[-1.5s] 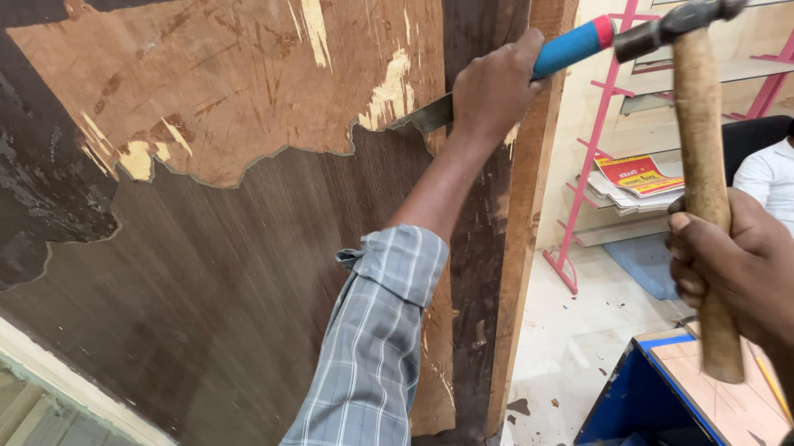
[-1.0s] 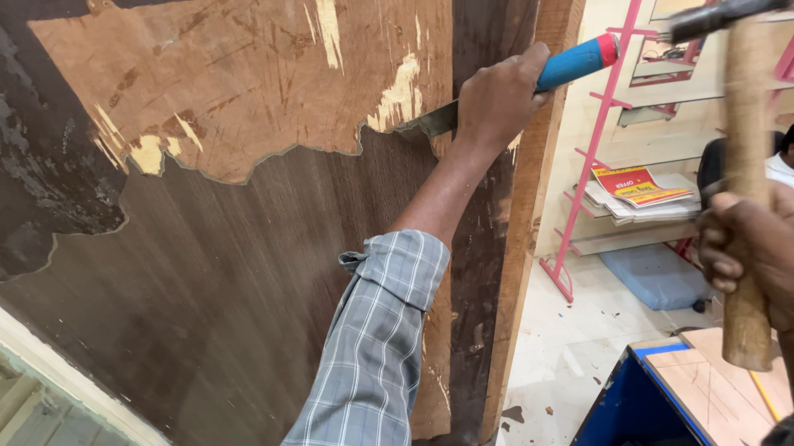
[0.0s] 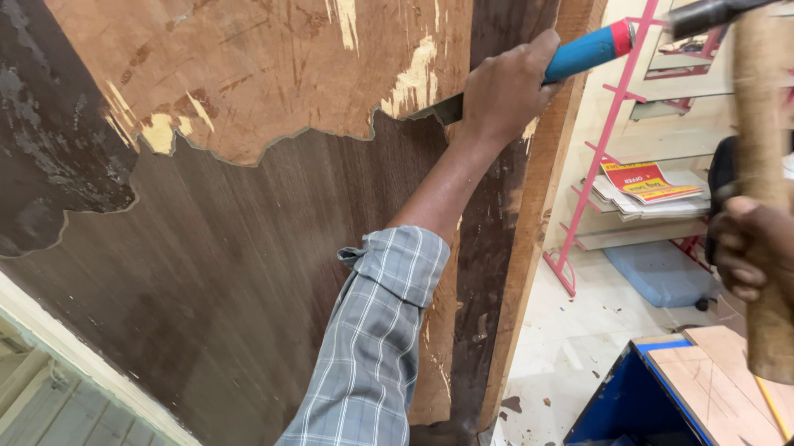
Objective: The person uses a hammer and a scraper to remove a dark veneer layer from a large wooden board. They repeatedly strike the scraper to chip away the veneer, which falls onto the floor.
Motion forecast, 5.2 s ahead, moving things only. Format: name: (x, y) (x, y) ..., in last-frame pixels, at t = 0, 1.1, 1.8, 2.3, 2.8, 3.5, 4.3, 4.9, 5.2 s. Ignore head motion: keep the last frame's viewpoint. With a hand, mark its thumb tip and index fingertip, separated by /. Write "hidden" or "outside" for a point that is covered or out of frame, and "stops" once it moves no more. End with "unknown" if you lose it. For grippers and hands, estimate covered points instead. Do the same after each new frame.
ball-peen hammer with wooden handle: (763, 167) (729, 180) (749, 223) (684, 280) (628, 290) (578, 293) (655, 303) (673, 269) (706, 222)
scraper with blue and red handle: (524, 74) (518, 82) (510, 137) (507, 163) (503, 214) (446, 304) (524, 147) (511, 114) (505, 114)
left hand: (566, 75)/(549, 45) (563, 84)/(541, 62) (553, 135)/(543, 120) (559, 157)/(544, 144) (553, 207)/(530, 202) (490, 326)/(480, 294) (574, 146)/(568, 130) (557, 115)/(551, 91) (545, 117)/(549, 87)
right hand: (718, 210)/(716, 210) (712, 223)/(711, 220) (720, 280)/(715, 271) (671, 341)/(668, 329) (614, 340)/(614, 330) (570, 344)/(564, 331) (626, 361)/(626, 349) (637, 323)/(637, 310) (645, 264)/(653, 262)

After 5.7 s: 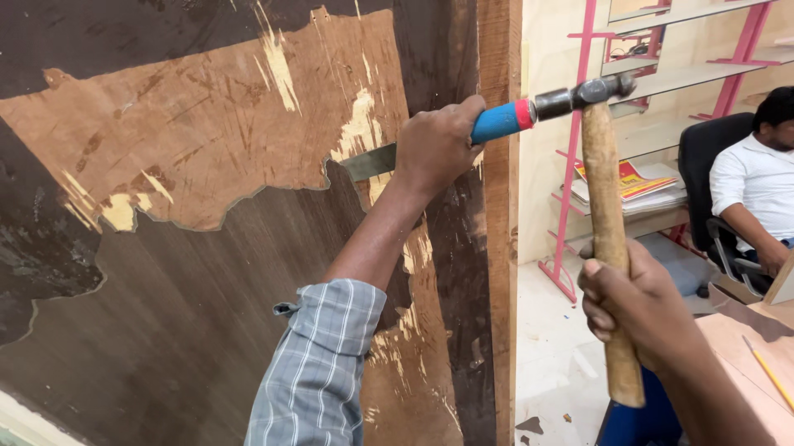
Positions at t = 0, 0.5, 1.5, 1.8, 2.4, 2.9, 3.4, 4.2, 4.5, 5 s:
ball-peen hammer with wooden handle: (607, 223) (619, 231) (649, 232) (640, 247) (671, 233) (691, 240) (678, 237) (660, 231) (657, 229) (653, 239)
scraper with blue and red handle: (444, 139) (444, 143) (448, 153) (429, 148) (449, 127) (447, 128) (447, 126) (438, 119) (434, 124) (426, 147)
left hand: (488, 137)/(474, 117) (486, 140)/(474, 123) (484, 158)/(481, 138) (472, 142)/(465, 131) (488, 127)/(480, 106) (488, 123)/(477, 103) (489, 122)/(477, 102) (476, 113)/(465, 96) (473, 115)/(461, 99) (470, 148)/(454, 133)
right hand: (601, 258)/(603, 250) (607, 263)/(605, 253) (609, 277)/(610, 272) (614, 289)/(613, 281) (639, 295)/(638, 282) (651, 253)/(643, 257) (637, 246)/(637, 248) (621, 242)/(621, 252) (624, 239)/(623, 248) (622, 263)/(628, 264)

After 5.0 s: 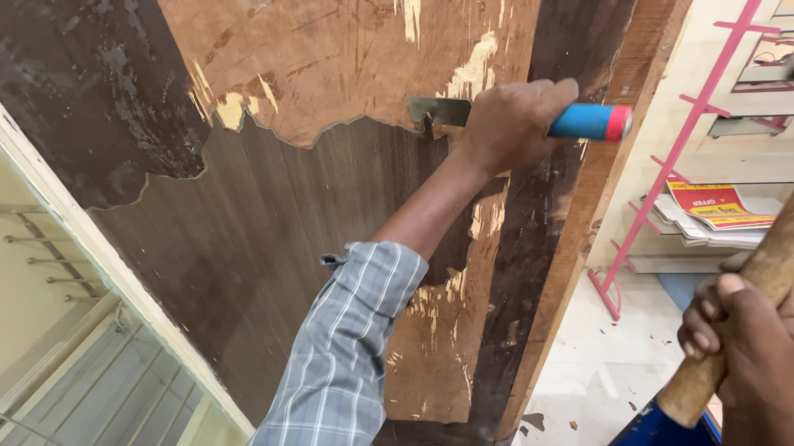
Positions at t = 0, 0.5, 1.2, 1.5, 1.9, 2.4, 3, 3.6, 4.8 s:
ball-peen hammer with wooden handle: (769, 266) (754, 276) (777, 310) (761, 280) (768, 281) (701, 246) (715, 236) (652, 278) hidden
scraper with blue and red handle: (521, 116) (507, 194) (568, 146) (565, 139) (547, 134) (543, 128) (515, 130) (511, 141) (404, 396)
left hand: (571, 125)/(558, 105) (554, 207)/(548, 190) (621, 153)/(612, 132) (615, 141)/(604, 121) (592, 126)/(587, 116) (578, 126)/(572, 107) (558, 133)/(553, 116) (551, 143)/(547, 134) (423, 406)/(435, 382)
right hand: (721, 285)/(726, 288) (700, 338)/(699, 326) (732, 350)/(731, 338) (699, 313)/(703, 300) (712, 295)/(716, 281) (667, 287)/(671, 282) (687, 281)/(688, 271) (633, 316)/(637, 305) unknown

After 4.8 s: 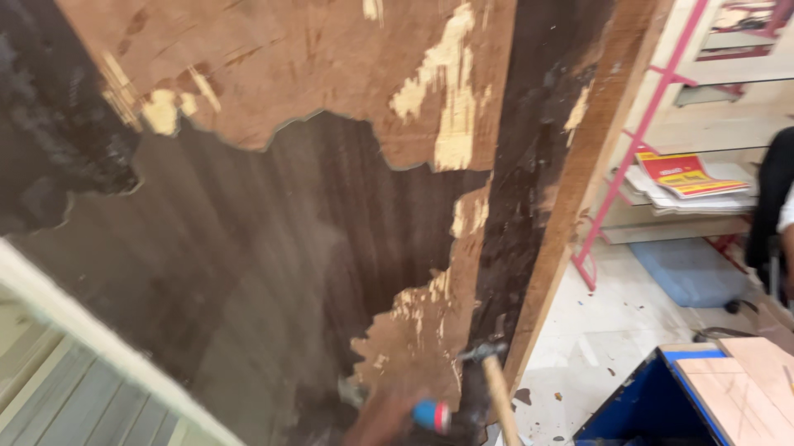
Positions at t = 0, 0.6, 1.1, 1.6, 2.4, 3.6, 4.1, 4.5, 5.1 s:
ball-peen hammer with wooden handle: hidden hidden (498, 439) (547, 407) (693, 337) (759, 283) (724, 240) (749, 249) (587, 338)
scraper with blue and red handle: (395, 404) (422, 375) (454, 341) (582, 158) (590, 108) (572, 98) (567, 96) (553, 102) (419, 92)
left hand: (415, 412)/(426, 386) (427, 434)/(434, 416) (497, 350)/(505, 355) (646, 162)/(647, 152) (640, 92)/(655, 79) (619, 79)/(632, 63) (617, 80)/(627, 64) (607, 85)/(609, 77) (463, 70)/(453, 42)

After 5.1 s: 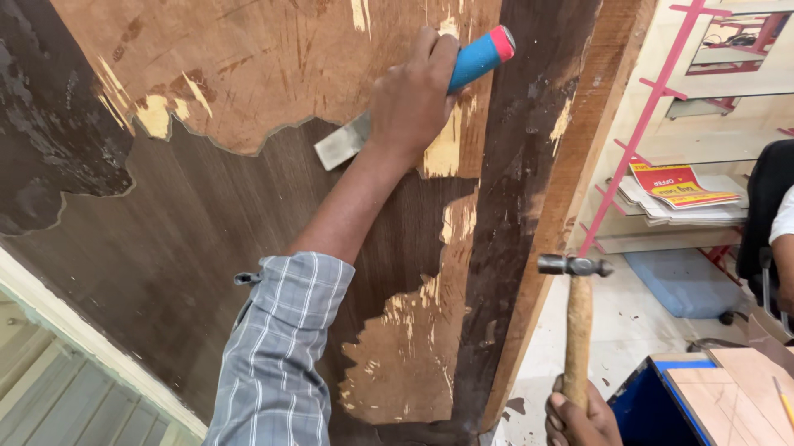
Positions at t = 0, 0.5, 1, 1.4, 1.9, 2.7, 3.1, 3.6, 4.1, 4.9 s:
ball-peen hammer with wooden handle: (578, 347) (528, 319) (522, 310) (511, 319) (530, 323) (754, 287) (734, 245) (723, 228) (717, 198) (513, 224)
scraper with blue and red handle: (416, 99) (422, 104) (442, 102) (590, 66) (612, 28) (588, 3) (570, 4) (532, 10) (500, 15) (321, 24)
left hand: (458, 79)/(449, 52) (458, 91)/(461, 49) (496, 91)/(497, 73) (656, 55)/(683, 37) outside outside outside unknown
right hand: (554, 399)/(555, 396) (515, 358)/(508, 346) (507, 337)/(509, 337) (499, 338)/(496, 342) (516, 346)/(514, 350) (707, 298)/(705, 301) (692, 262)/(688, 267) (676, 244)/(684, 247) (664, 251)/(663, 252) (493, 257)/(510, 248)

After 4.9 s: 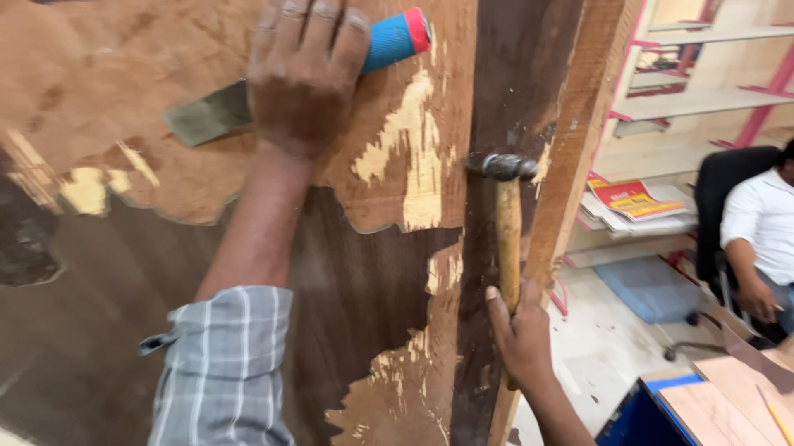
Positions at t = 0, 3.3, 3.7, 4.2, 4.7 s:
ball-peen hammer with wooden handle: (509, 258) (647, 391) (790, 278) outside outside
scraper with blue and red handle: (304, 77) hidden (526, 123) (551, 132) (552, 119)
right hand: (492, 294)/(507, 282) (641, 429)/(637, 428) (770, 357)/(745, 345) outside outside

